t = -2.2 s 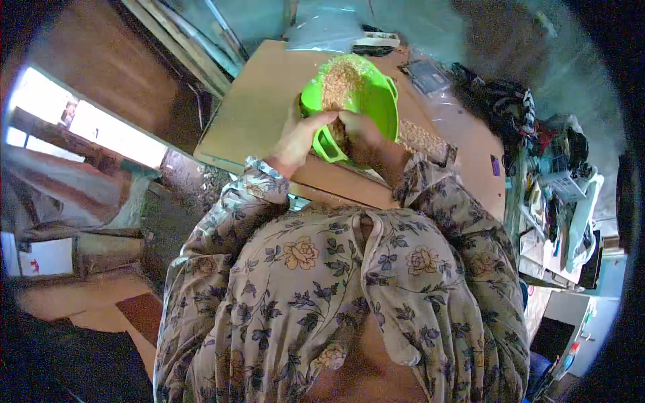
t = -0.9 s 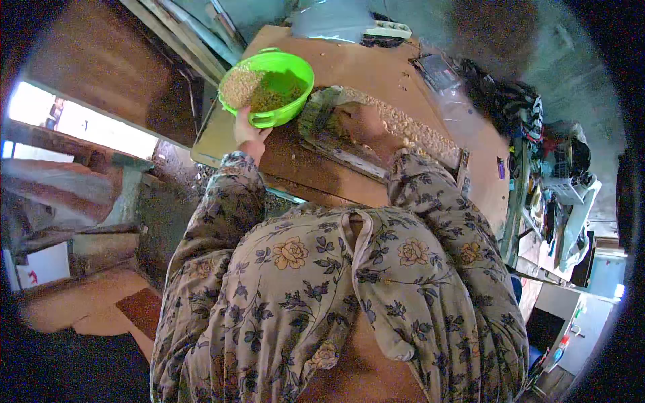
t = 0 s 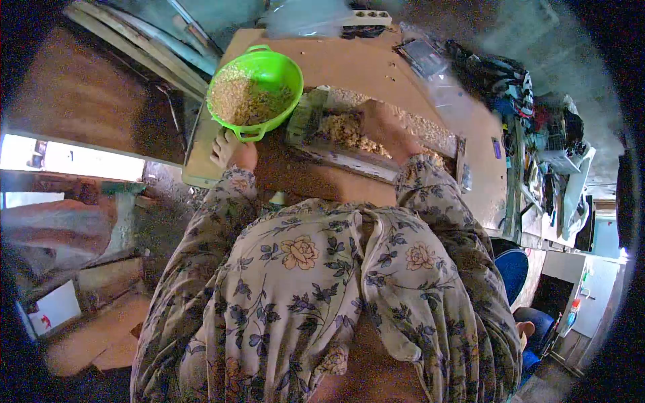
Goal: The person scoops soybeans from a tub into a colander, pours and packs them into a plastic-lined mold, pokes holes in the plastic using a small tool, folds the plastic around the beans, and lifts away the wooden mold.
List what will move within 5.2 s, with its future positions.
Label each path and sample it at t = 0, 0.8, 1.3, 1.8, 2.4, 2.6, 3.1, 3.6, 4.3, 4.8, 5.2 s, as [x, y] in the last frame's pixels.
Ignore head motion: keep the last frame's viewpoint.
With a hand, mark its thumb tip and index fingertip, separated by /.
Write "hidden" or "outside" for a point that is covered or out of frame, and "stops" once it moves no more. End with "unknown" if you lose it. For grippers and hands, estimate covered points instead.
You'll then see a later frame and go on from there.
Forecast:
portion of yellow soybeans: [361, 135] [373, 133] [381, 139] [387, 142] [367, 137] [370, 138] [391, 144] [384, 145] stops
right hand: [363, 117]/[361, 114] [327, 125]/[329, 124] [326, 136]/[325, 132] [350, 146]/[347, 136] [356, 117]/[351, 113] [361, 119]/[361, 116] [365, 137]/[364, 129] [390, 148]/[391, 137] [427, 158]/[430, 150] [376, 153]/[370, 142] [426, 164]/[425, 155]

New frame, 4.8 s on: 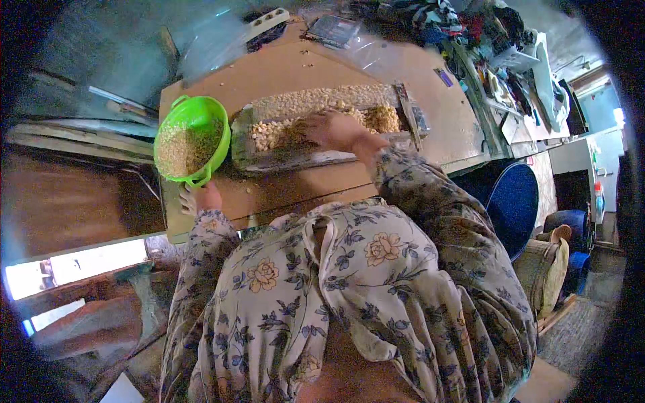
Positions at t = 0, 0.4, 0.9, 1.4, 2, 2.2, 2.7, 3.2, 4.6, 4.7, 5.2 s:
right hand: [317, 141]/[307, 133] [371, 126]/[365, 119] [337, 104]/[327, 102] [338, 113]/[331, 111] [391, 100]/[385, 99] [377, 114]/[373, 112] [411, 118]/[409, 115] [415, 138]/[423, 134] [415, 161]/[414, 161] [413, 164]/[412, 165] [401, 134]/[399, 130]

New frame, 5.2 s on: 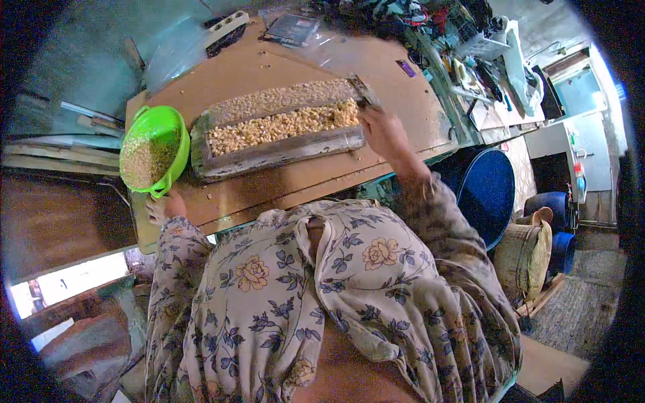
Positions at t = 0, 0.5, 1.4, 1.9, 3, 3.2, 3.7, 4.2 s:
green plastic colander: [154, 149] [154, 149] [154, 149] [154, 149] [154, 149] [153, 150] [150, 126] [268, 84]
left hand: [166, 186]/[151, 192] [166, 186]/[150, 195] [168, 185]/[150, 194] [167, 185]/[149, 194] [159, 192]/[145, 197] [143, 194]/[138, 194] [135, 170]/[140, 166] [240, 113]/[231, 99]
right hand: [363, 126]/[360, 122] [345, 124]/[337, 115] [348, 122]/[341, 120] [368, 129]/[363, 123] [368, 119]/[366, 117] [368, 115]/[368, 115] [315, 65]/[314, 49] [265, 113]/[259, 113]

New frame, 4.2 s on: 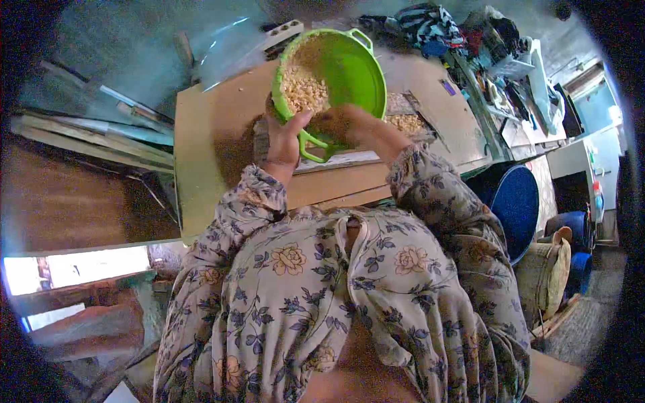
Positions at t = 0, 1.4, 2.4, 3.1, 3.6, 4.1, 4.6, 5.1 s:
green plastic colander: [330, 91] [299, 134] [239, 64] [244, 54] [258, 58] stops
flat wooden stick: [424, 121] [424, 121] [407, 118] [405, 135] [375, 157] [405, 160] [329, 167] [277, 173]
portion of yellow soybeans: [401, 124] [361, 126] [323, 143] stops
left hand: [306, 114]/[294, 100] [278, 166]/[265, 151] [227, 63]/[232, 69] [241, 67]/[228, 64] [342, 176]/[347, 171] [322, 177]/[328, 170] [249, 164]/[227, 145] [241, 155]/[240, 159]
right hand: [327, 117]/[320, 117] [381, 126]/[378, 125] [418, 137]/[423, 137] [421, 159]/[419, 160] [391, 181]/[391, 180] [409, 179]/[406, 176] [339, 187]/[337, 189] [286, 188]/[290, 191]

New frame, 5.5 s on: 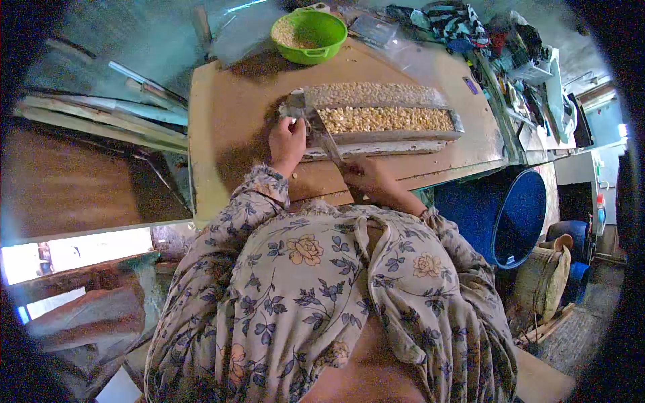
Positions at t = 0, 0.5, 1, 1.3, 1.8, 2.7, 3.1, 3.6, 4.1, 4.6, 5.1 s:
flat wooden stick: [333, 149] [362, 146] [476, 127] [469, 125] stops
clear plastic liner sheet: [375, 123] [375, 123] [375, 123] [375, 123] [375, 123] [375, 123] [375, 123] [395, 128] [389, 125] stops
left hand: [303, 120]/[297, 125] [324, 136]/[306, 112] [348, 131]/[327, 109] [348, 128]/[327, 108] [349, 129]/[331, 110] [361, 132]/[346, 109] [353, 145]/[353, 114] [332, 123]/[329, 121] [325, 118]/[322, 113] [325, 116]/[322, 91] [325, 116]/[323, 113]
right hand: [345, 175]/[346, 174] [371, 173]/[373, 177] [473, 143]/[470, 145] [470, 138]/[471, 137] [457, 139]/[454, 114] [445, 139]/[443, 114] [459, 147]/[459, 118] [450, 124]/[449, 121] [449, 118]/[447, 108] [444, 115]/[443, 99] [450, 117]/[450, 111]

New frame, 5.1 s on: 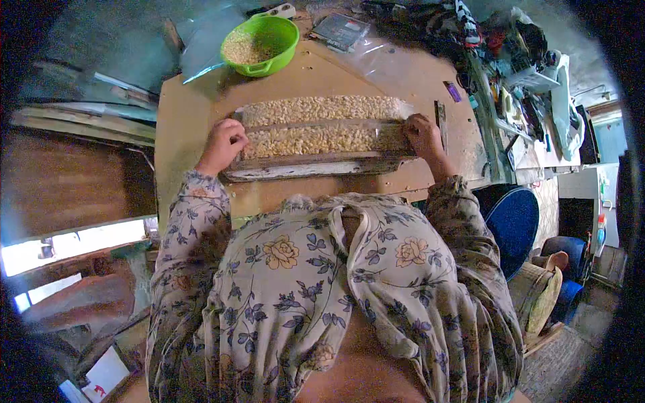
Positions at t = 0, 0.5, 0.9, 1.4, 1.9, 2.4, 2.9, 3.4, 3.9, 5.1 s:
small dark poking tool: [485, 164] [485, 164] [485, 164] [485, 164] [485, 164] [485, 164] [486, 167] [441, 152] [359, 132] [300, 135]
left hand: [244, 142]/[241, 140] [286, 141]/[292, 128] [283, 143]/[291, 140] [264, 147]/[270, 141] [251, 150]/[256, 144] [329, 149]/[335, 128] [329, 146]/[335, 127] [327, 158]/[334, 130] [312, 162]/[324, 130] [265, 174]/[261, 138]
right hand: [409, 129]/[409, 123] [404, 127]/[400, 116] [404, 140]/[402, 134] [408, 141]/[403, 135] [408, 140]/[406, 134] [422, 147]/[421, 140] [481, 166]/[488, 170] [482, 166]/[483, 167] [368, 138]/[366, 131] [308, 139]/[312, 137]

